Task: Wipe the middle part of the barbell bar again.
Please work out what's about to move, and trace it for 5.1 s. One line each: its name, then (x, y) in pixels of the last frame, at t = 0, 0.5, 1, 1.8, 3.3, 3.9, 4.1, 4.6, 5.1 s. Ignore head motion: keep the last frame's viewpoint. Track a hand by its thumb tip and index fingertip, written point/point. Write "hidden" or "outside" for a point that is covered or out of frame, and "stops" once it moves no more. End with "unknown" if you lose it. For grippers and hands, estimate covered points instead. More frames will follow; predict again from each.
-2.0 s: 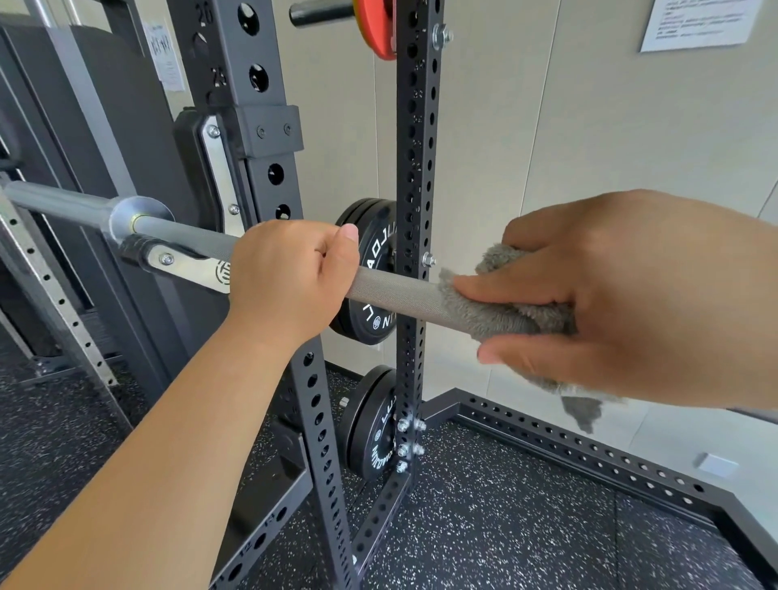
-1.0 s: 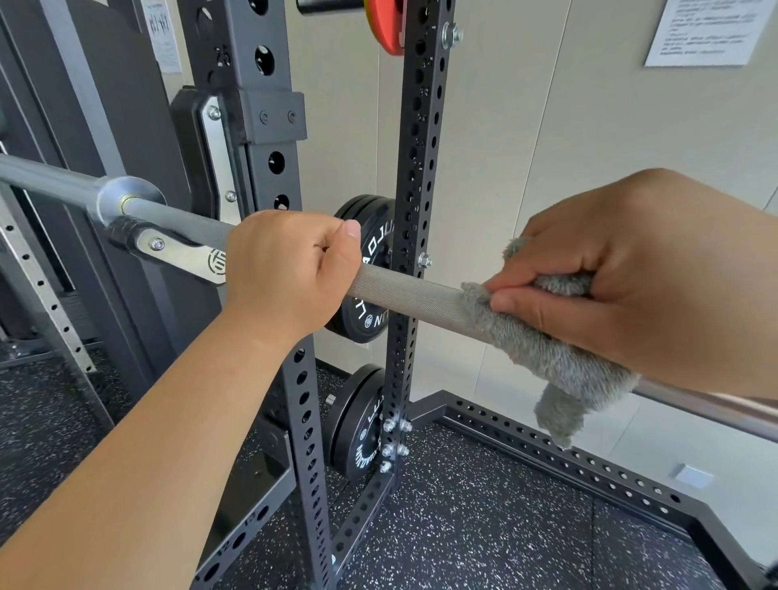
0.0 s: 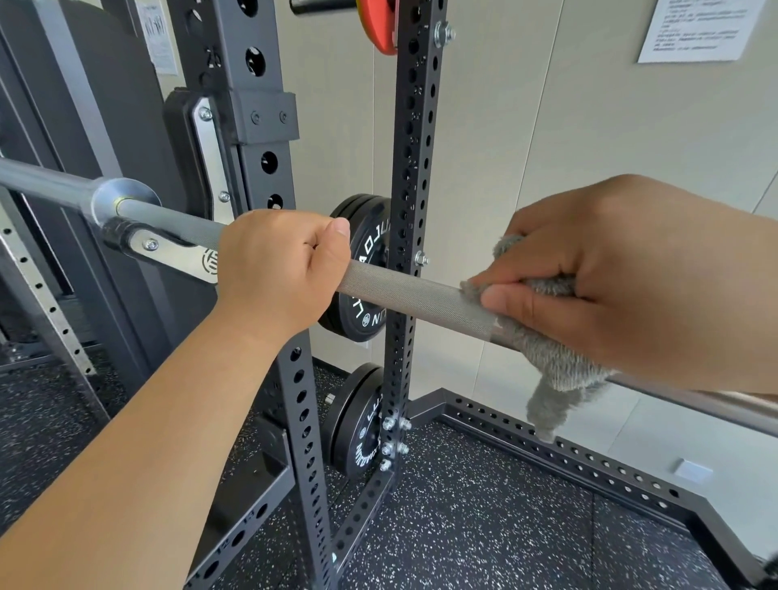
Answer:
grey fluffy cloth: (559, 362) (559, 317) (557, 315) (551, 326) (569, 379) (559, 378) (546, 368) (542, 363) (585, 386)
steel barbell: (407, 294) (406, 295) (413, 299) (422, 299) (414, 297) (426, 302) (421, 302) (423, 303) (438, 305)
left hand: (330, 216)/(310, 267) (330, 218)/(310, 270) (343, 224)/(316, 273) (369, 238)/(349, 285) (361, 250)/(353, 290) (377, 237)/(356, 293) (418, 241)/(348, 286) (406, 231)/(354, 280) (402, 229)/(348, 283)
right hand: (483, 298)/(479, 324) (494, 310)/(542, 347) (502, 293)/(550, 331) (489, 312)/(512, 334) (475, 284)/(471, 315) (486, 291)/(502, 321) (456, 280)/(435, 313) (465, 277)/(446, 313) (506, 304)/(518, 342)

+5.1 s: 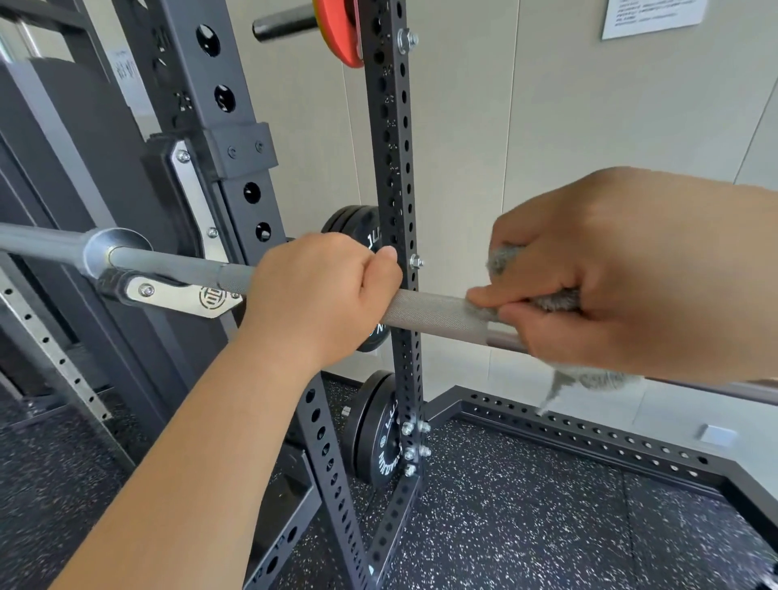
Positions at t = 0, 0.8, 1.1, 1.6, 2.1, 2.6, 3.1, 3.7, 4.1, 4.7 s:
grey fluffy cloth: (581, 377) (568, 373) (555, 369) (558, 364) (521, 360) (508, 322) (542, 390) (524, 384) (555, 383) (584, 397)
steel barbell: (432, 314) (426, 313) (422, 313) (418, 309) stops
left hand: (385, 245)/(341, 304) (353, 256)/(349, 303) (367, 252)/(355, 300) (407, 234)/(355, 303) (368, 248)/(346, 300) (359, 260)/(355, 299) (362, 263)/(357, 301) (389, 253)/(362, 308) (373, 261)/(354, 310) (362, 266)/(359, 312)
right hand: (493, 307)/(512, 342) (482, 296)/(505, 329) (470, 292)/(483, 317) (456, 291)/(460, 323) (438, 288)/(423, 304) (468, 302)/(487, 330) (453, 286)/(473, 318) (448, 295)/(434, 314) (458, 281)/(467, 310) (472, 287)/(475, 318)

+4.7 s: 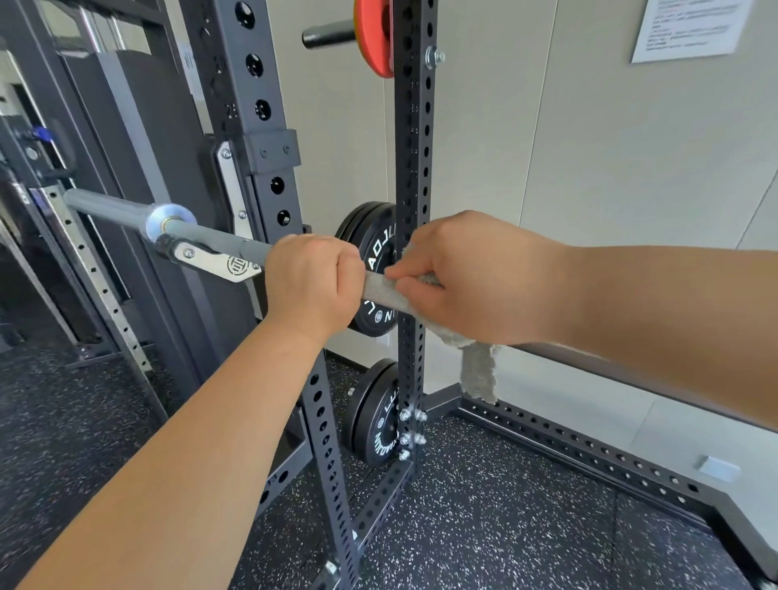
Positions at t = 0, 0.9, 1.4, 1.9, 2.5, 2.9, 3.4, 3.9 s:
grey fluffy cloth: (474, 359) (442, 339) (461, 348) (456, 344) (429, 330) (436, 343) (448, 352) (424, 342)
steel barbell: (379, 290) (375, 288) (385, 291) (385, 289) (378, 290) (252, 253) (348, 279) (325, 274)
left hand: (342, 252)/(337, 286) (341, 249)/(342, 282) (341, 250)/(344, 282) (343, 245)/(343, 280) (341, 249)/(345, 280) (335, 243)/(343, 278) (336, 225)/(313, 267) (295, 242)/(296, 273)
right hand: (402, 271)/(410, 296) (399, 262)/(424, 295) (411, 275)/(416, 296) (391, 266)/(382, 292) (378, 266)/(369, 292) (364, 260)/(373, 286) (363, 249)/(381, 269) (324, 252)/(340, 257)

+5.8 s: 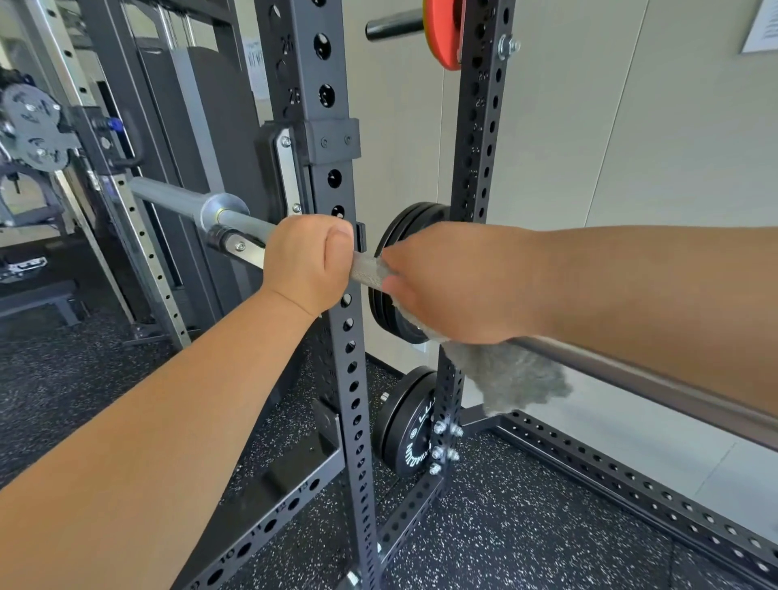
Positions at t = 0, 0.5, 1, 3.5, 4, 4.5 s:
grey fluffy cloth: (498, 367) (505, 385) hidden hidden hidden (494, 366)
steel barbell: (367, 270) (375, 273) (374, 274) (396, 281) (398, 279) (380, 274)
left hand: (336, 232)/(335, 260) (337, 232)/(334, 262) (369, 230)/(335, 265) (350, 234)/(347, 271) (350, 231)/(347, 270) (381, 240)/(364, 265)
right hand: (392, 269)/(412, 278) (401, 276)/(424, 296) (424, 286)/(407, 259) (406, 271)/(417, 294) unknown

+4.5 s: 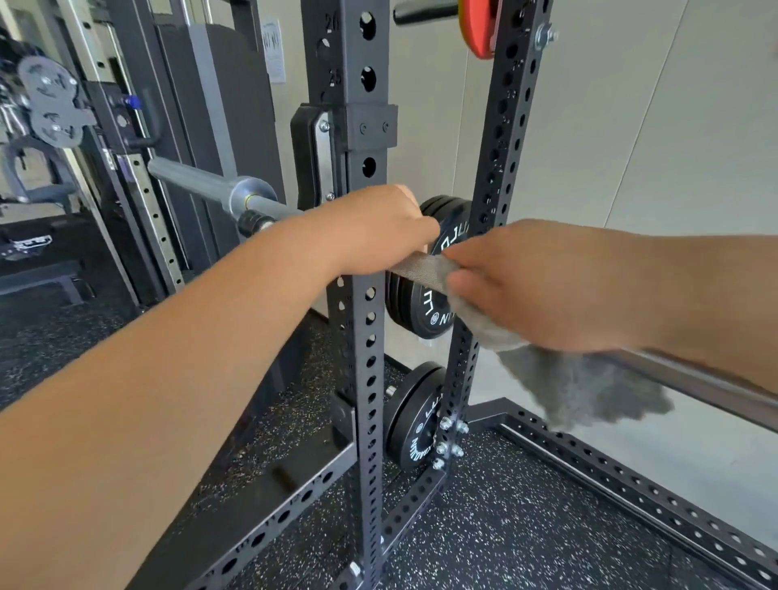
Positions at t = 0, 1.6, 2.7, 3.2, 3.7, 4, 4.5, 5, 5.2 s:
grey fluffy cloth: (553, 371) (622, 403) hidden (560, 364) (515, 348) (443, 281) (553, 373) (558, 371) (541, 364)
steel barbell: (421, 269) (432, 274) (436, 273) (434, 273) (418, 269) (425, 271) (427, 269) (425, 269) (303, 220)
left hand: (425, 233)/(404, 258) (431, 216)/(396, 262) (402, 227)/(396, 259) (425, 219)/(396, 257) (418, 235)/(387, 258) (402, 233)/(387, 264) (405, 230)/(396, 262) (399, 233)/(395, 259) (399, 233)/(391, 263)

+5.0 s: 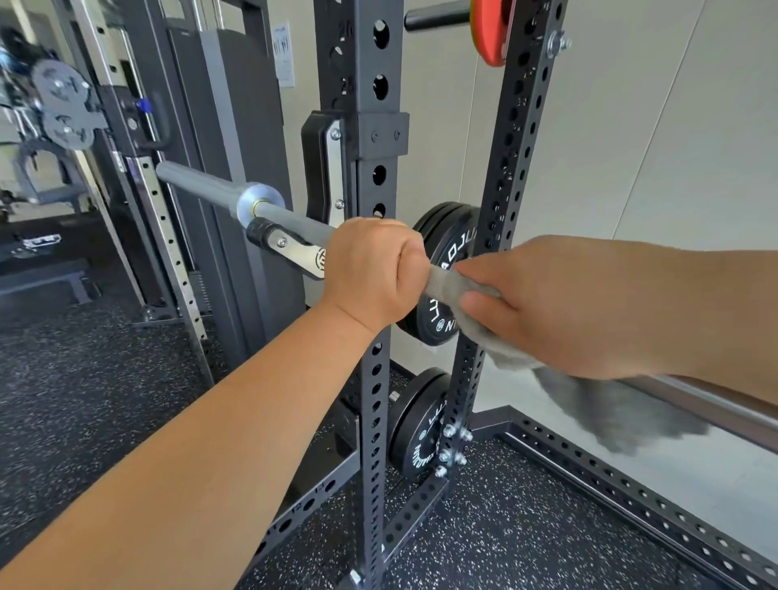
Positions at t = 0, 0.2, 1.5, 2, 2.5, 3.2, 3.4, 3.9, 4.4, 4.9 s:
grey fluffy cloth: (577, 395) (557, 384) (546, 378) (553, 384) (560, 390) (511, 367) (505, 371) (495, 354) (472, 342) (458, 335)
steel barbell: (436, 282) (313, 230) (420, 275) (423, 279) (417, 274) (422, 280) (307, 224) (400, 271) (374, 258) (367, 258)
left hand: (410, 245)/(406, 271) (410, 245)/(401, 274) (403, 227)/(391, 262) (404, 231)/(396, 259) (401, 224)/(388, 260) (396, 230)/(386, 264) (399, 226)/(389, 265) (389, 209)/(358, 244) (362, 213)/(354, 239) (384, 210)/(347, 252)
right hand: (432, 355)/(437, 409) (442, 282)/(438, 268) (437, 274)/(469, 299) unknown

